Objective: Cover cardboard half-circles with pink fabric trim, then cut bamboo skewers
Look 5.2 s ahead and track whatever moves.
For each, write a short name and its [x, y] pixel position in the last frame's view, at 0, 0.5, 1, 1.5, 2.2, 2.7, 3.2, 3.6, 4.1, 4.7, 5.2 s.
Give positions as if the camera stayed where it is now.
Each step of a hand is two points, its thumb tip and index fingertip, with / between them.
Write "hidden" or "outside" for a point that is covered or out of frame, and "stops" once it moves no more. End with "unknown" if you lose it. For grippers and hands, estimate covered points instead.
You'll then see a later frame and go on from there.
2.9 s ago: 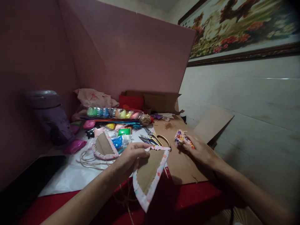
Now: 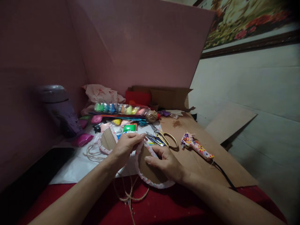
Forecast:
cardboard half-circle with pink fabric trim: [151, 167] [153, 169] [152, 168] [152, 166] [151, 164] [150, 167] [150, 167] [151, 167] [151, 167] [150, 149] [152, 138]
left hand: [147, 134]/[140, 148] [150, 138]/[147, 145] [154, 148]/[147, 144] [150, 143]/[147, 143] [150, 139]/[148, 141] [150, 141]/[149, 142] [149, 137]/[150, 142] [153, 143]/[152, 140] [151, 138]/[152, 142] [146, 136]/[147, 134] [138, 129]/[140, 123]
right hand: [147, 158]/[144, 158] [148, 158]/[147, 161] [148, 158]/[146, 158] [148, 154]/[146, 155] [149, 154]/[148, 156] [148, 155]/[148, 157] [147, 156]/[147, 157] [148, 155]/[148, 156] [149, 158]/[150, 161] [149, 157]/[152, 156] [160, 146]/[153, 139]

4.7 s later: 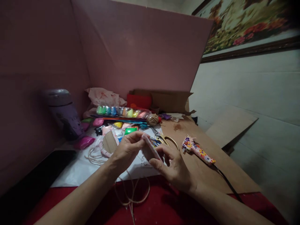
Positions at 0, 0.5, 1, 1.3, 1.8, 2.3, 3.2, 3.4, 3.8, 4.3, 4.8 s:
cardboard half-circle with pink fabric trim: [152, 153] [153, 142] [154, 143] [155, 141] [160, 149] [152, 156] [146, 163] [143, 172] [144, 178] stops
left hand: [148, 140]/[149, 138] [141, 132]/[142, 127] [138, 131]/[137, 131] [139, 131]/[139, 128] [164, 153]/[165, 149] [153, 144]/[156, 145] [155, 145]/[157, 148] [155, 146]/[155, 149] [153, 149]/[152, 151] [153, 149]/[153, 151] [154, 155]/[153, 153]
right hand: [150, 160]/[153, 160] [162, 150]/[155, 143] [159, 147]/[163, 138] [161, 145]/[160, 143] [156, 153]/[153, 155] [151, 155]/[154, 159] [150, 157]/[152, 160] [151, 158]/[153, 160] [151, 161]/[154, 164] [151, 161]/[153, 164] [151, 162]/[151, 164]

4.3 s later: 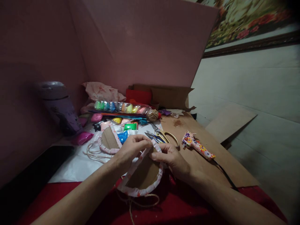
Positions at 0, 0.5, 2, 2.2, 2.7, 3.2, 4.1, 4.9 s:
cardboard half-circle with pink fabric trim: [143, 174] [143, 175] [152, 168] [152, 167] [152, 166] [152, 161] [148, 150] [152, 148]
left hand: [153, 144]/[152, 146] [154, 150]/[153, 148] [151, 134]/[150, 143] [153, 138]/[150, 143] [151, 137]/[149, 145] [150, 135]/[147, 140] [141, 129]/[138, 132] [142, 131]/[141, 133]
right hand: [151, 156]/[153, 159] [151, 158]/[151, 159] [153, 152]/[157, 155] [153, 151]/[157, 154] [154, 151]/[156, 153] [169, 132]/[156, 149] [163, 135]/[154, 149] [162, 136]/[157, 147]

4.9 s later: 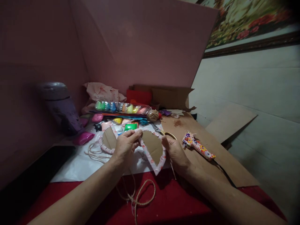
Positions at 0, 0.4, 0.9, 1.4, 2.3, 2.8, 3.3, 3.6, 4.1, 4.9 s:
cardboard half-circle with pink fabric trim: [153, 148] [146, 135] [146, 130] [137, 129] [132, 125] [119, 119] [112, 115] [113, 114] [119, 117] [138, 131]
gold-handled scissors: [165, 134] [165, 134] [165, 134] [165, 134] [161, 134] [161, 138] [162, 132] [140, 122] [137, 122] [137, 122]
small dark blue cutters: [157, 136] [157, 136] [157, 136] [157, 136] [158, 138] [164, 140] [165, 128] [142, 123] [145, 129] [145, 129]
left hand: [143, 131]/[142, 133] [135, 128]/[133, 129] [139, 129]/[138, 132] [134, 133]/[134, 131] [127, 128]/[130, 130] [115, 123]/[118, 124] [110, 119]/[114, 121] [112, 119]/[115, 122] [116, 122]/[120, 125] [134, 134]/[139, 136]
right hand: [163, 136]/[157, 148] [155, 141]/[157, 151] [168, 130]/[161, 142] [171, 137]/[171, 135] [166, 141]/[165, 136] [171, 145]/[168, 142] [175, 134]/[173, 130] [149, 126]/[145, 120] [159, 121]/[157, 123] [163, 130]/[161, 132]

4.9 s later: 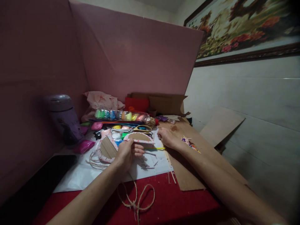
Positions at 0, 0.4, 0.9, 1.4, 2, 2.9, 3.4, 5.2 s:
cardboard half-circle with pink fabric trim: [139, 138] [144, 147] [144, 144] stops
small pink ball: hidden hidden hidden hidden hidden hidden [155, 154] [165, 199]
left hand: [134, 141]/[139, 143] [145, 143]/[149, 156] [150, 146]/[153, 145] [158, 148]/[157, 152] [155, 149]/[153, 156] [154, 144]/[153, 147] [155, 143]/[151, 148] [150, 144]/[150, 148]
right hand: [161, 136]/[159, 138] [158, 131]/[155, 131] [148, 141]/[150, 143] [153, 137]/[149, 143] [152, 139]/[147, 148] [153, 138]/[148, 146] [152, 140]/[148, 147] [149, 143]/[151, 150]

